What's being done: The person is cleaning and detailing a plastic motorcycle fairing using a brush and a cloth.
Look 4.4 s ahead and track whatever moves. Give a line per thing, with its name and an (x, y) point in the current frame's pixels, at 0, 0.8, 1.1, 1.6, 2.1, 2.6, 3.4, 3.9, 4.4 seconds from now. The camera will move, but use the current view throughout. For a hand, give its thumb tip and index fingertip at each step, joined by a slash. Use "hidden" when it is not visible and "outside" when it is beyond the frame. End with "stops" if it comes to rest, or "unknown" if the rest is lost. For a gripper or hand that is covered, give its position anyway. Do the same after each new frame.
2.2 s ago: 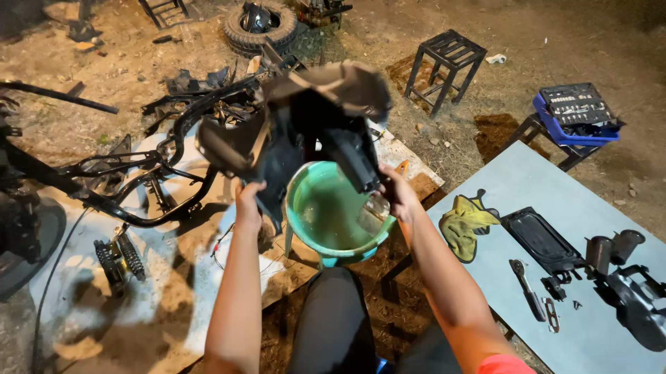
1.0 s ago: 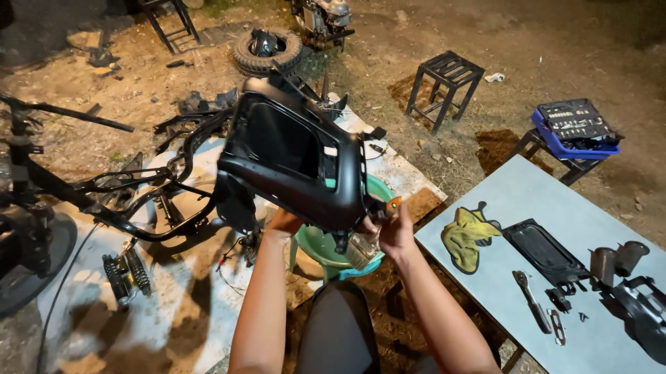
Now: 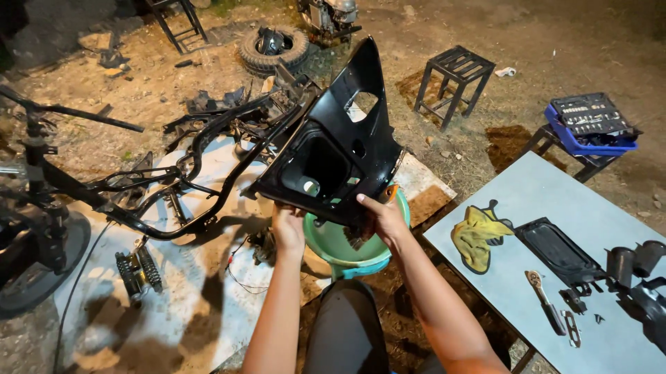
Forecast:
black plastic motorcycle fairing: (331, 145) (306, 166) (297, 173) (306, 180) (320, 179) (335, 183) (353, 177) (352, 190) (345, 185)
paintbrush with orange-tipped handle: (369, 222) (373, 225) (361, 235) (388, 220) (367, 177) (375, 165) (371, 183) (374, 183) (388, 171)
left hand: (292, 200)/(288, 187) (295, 194)/(286, 188) (291, 197)/(272, 192) (300, 198)/(275, 189) (320, 193)/(294, 181) (327, 196)/(305, 175) (353, 199)/(327, 172) (344, 205)/(324, 178) (336, 197)/(314, 177)
right hand: (359, 197)/(361, 181) (374, 204)/(365, 202) (363, 223)/(367, 229) (400, 212)/(390, 216) (377, 184)/(374, 174) (380, 175)/(378, 162) (359, 191)/(366, 188) (370, 188)/(372, 185) (394, 178)/(395, 170)

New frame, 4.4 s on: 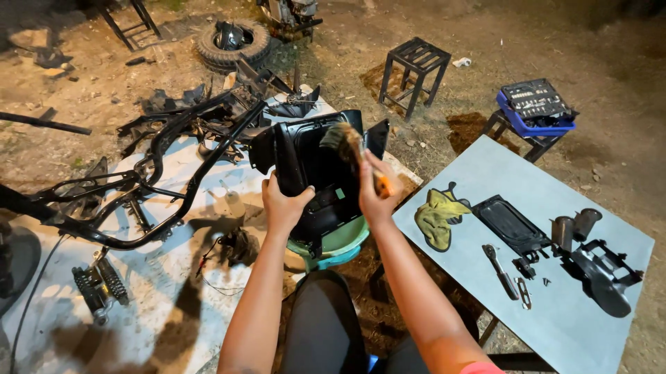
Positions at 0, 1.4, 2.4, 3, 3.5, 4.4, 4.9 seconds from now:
black plastic motorcycle fairing: (317, 175) (317, 177) (334, 165) (332, 160) (300, 155) (282, 145) (272, 144)
paintbrush with orange-tipped handle: (358, 156) (350, 167) (350, 182) (345, 177) (419, 159) (400, 190) (341, 224)
left hand: (311, 188)/(286, 169) (311, 195)/(283, 177) (321, 205)/(297, 180) (314, 202)/(287, 182) (277, 195)/(256, 181) (261, 195)/(249, 182) (260, 194)/(267, 190)
right hand: (365, 162)/(364, 154) (356, 169)/(353, 162) (344, 182)/(337, 179) (363, 174)/(350, 170) (446, 170)/(428, 158) (412, 187)/(400, 184) (336, 221)/(339, 219)

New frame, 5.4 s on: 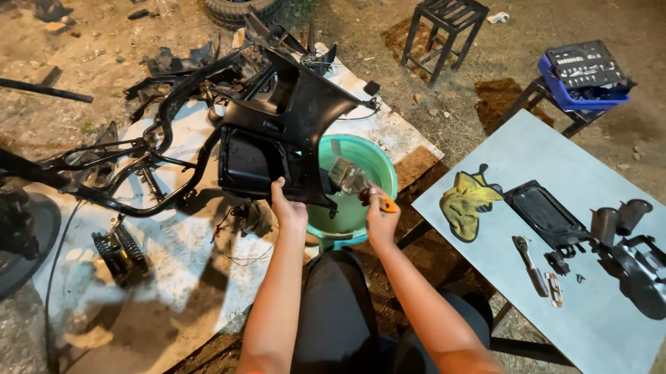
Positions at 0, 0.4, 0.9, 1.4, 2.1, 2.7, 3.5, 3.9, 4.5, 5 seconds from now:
black plastic motorcycle fairing: (283, 135) (282, 135) (281, 130) (286, 132) (279, 133) (262, 135) (254, 148) (295, 152) (341, 148) (387, 149)
paintbrush with orange-tipped handle: (361, 187) (356, 191) (353, 184) (352, 181) (357, 198) (384, 193) (347, 205) stops
yellow-green cloth: (466, 204) (466, 204) (466, 204) (466, 204) (466, 204) (466, 204) (466, 204) (466, 204) (469, 198) (513, 212)
left hand: (281, 180)/(283, 174) (284, 177)/(285, 171) (282, 176)/(287, 171) (282, 175)/(292, 171) (280, 185)/(288, 180) (264, 183)/(273, 176) (253, 200)/(263, 191) (279, 201)/(276, 192) (312, 196)/(327, 193) (346, 192)/(367, 192)
right hand: (374, 190)/(369, 184) (365, 191)/(361, 188) (365, 183)/(358, 181) (361, 180)/(355, 175) (369, 201)/(364, 198) (394, 194)/(388, 190) (362, 203)/(363, 202) (399, 224)/(404, 211) (466, 210)/(470, 209) (579, 203)/(543, 195)

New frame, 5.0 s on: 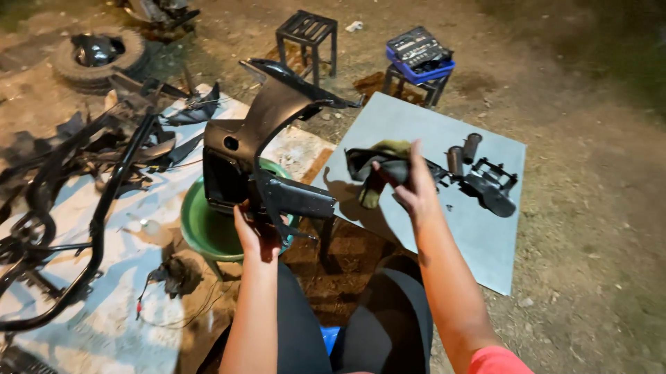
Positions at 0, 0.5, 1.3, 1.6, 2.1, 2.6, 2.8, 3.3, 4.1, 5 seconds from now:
black plastic motorcycle fairing: (260, 151) (279, 149) (301, 152) (332, 154) (347, 144) (365, 162) (362, 156) (365, 152) (308, 149) (316, 144)
yellow-green cloth: (379, 168) (391, 189) (319, 204) (336, 222) (347, 221) (357, 218) (360, 217) (367, 215) (376, 199) (313, 205)
left hand: (239, 201)/(257, 193) (260, 200)/(272, 201) (281, 208)/(295, 209) (297, 208)/(312, 204) (305, 197)/(321, 193) (297, 197)/(309, 193) (294, 189)/(307, 190) (282, 192)/(301, 181) (278, 193)/(269, 177) (291, 201)/(289, 191)
right hand: (411, 142)/(388, 146) (394, 169)/(394, 172) (336, 219)/(326, 191) (333, 233)/(344, 203) (354, 209)/(357, 200) (354, 203)/(346, 200) (353, 197)/(342, 202) (363, 187)/(361, 198) (385, 176)/(368, 184) (330, 217)/(309, 195)

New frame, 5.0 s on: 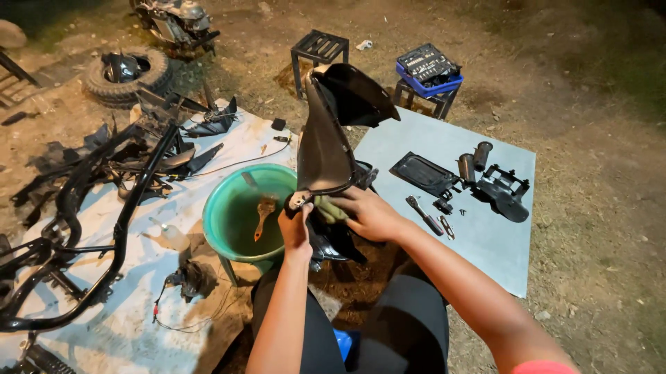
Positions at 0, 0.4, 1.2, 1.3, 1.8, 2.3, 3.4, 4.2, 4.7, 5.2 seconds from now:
black plastic motorcycle fairing: (333, 151) (337, 160) (346, 170) (347, 170) (378, 161) (344, 147) (337, 143) (359, 134) (441, 142) (425, 130)
yellow-green cloth: (331, 208) (383, 168) (341, 205) (338, 215) (334, 211) (329, 205) (335, 222) (371, 227) (421, 211) (427, 223)
left hand: (309, 206)/(307, 196) (310, 207)/(306, 198) (312, 206)/(315, 200) (312, 205)/(317, 201) (333, 202)/(330, 185) (309, 199)/(312, 189) (304, 194)/(299, 177) (328, 180)/(331, 169) (393, 178)/(394, 161) (384, 180)/(390, 172)
right hand: (347, 220)/(327, 198) (390, 169)/(384, 164) (347, 220)/(346, 207) (351, 230)/(342, 211) (350, 194)/(352, 188) (329, 224)/(330, 196) (337, 240)/(341, 224) (376, 244)/(377, 219) (416, 224)/(418, 220) (422, 235)/(433, 213)

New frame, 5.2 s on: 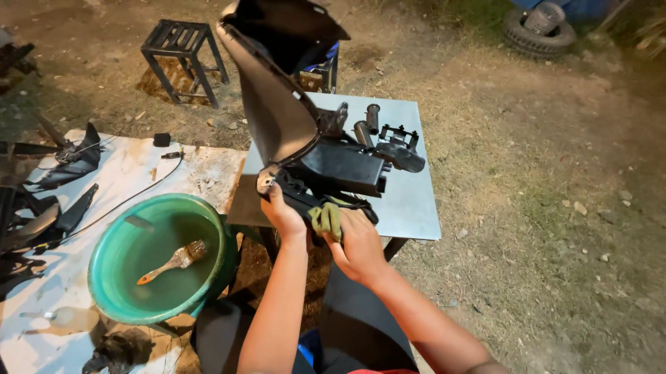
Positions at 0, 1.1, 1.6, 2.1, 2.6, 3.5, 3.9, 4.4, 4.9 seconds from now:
black plastic motorcycle fairing: (297, 119) (261, 142) (265, 139) (256, 155) (253, 157) (216, 160) (196, 173) (165, 180) (129, 199)
yellow-green cloth: (327, 219) (297, 230) (267, 187) (244, 217) (235, 227) (228, 262) (275, 246) (213, 262) (225, 291)
left hand: (273, 185)/(277, 174) (227, 216)/(235, 196) (228, 211)/(241, 193) (216, 226)/(233, 206) (215, 229)/(235, 212) (190, 241)/(208, 219) (164, 253)/(179, 228) (140, 266)/(151, 239) (106, 289)/(119, 262)
right hand: (326, 233)/(329, 207) (300, 245)/(297, 235) (275, 193)/(263, 190) (244, 233)/(239, 208) (236, 249)/(236, 238) (241, 283)/(226, 260) (285, 251)/(271, 246) (224, 276)/(218, 254) (243, 299)/(221, 284)

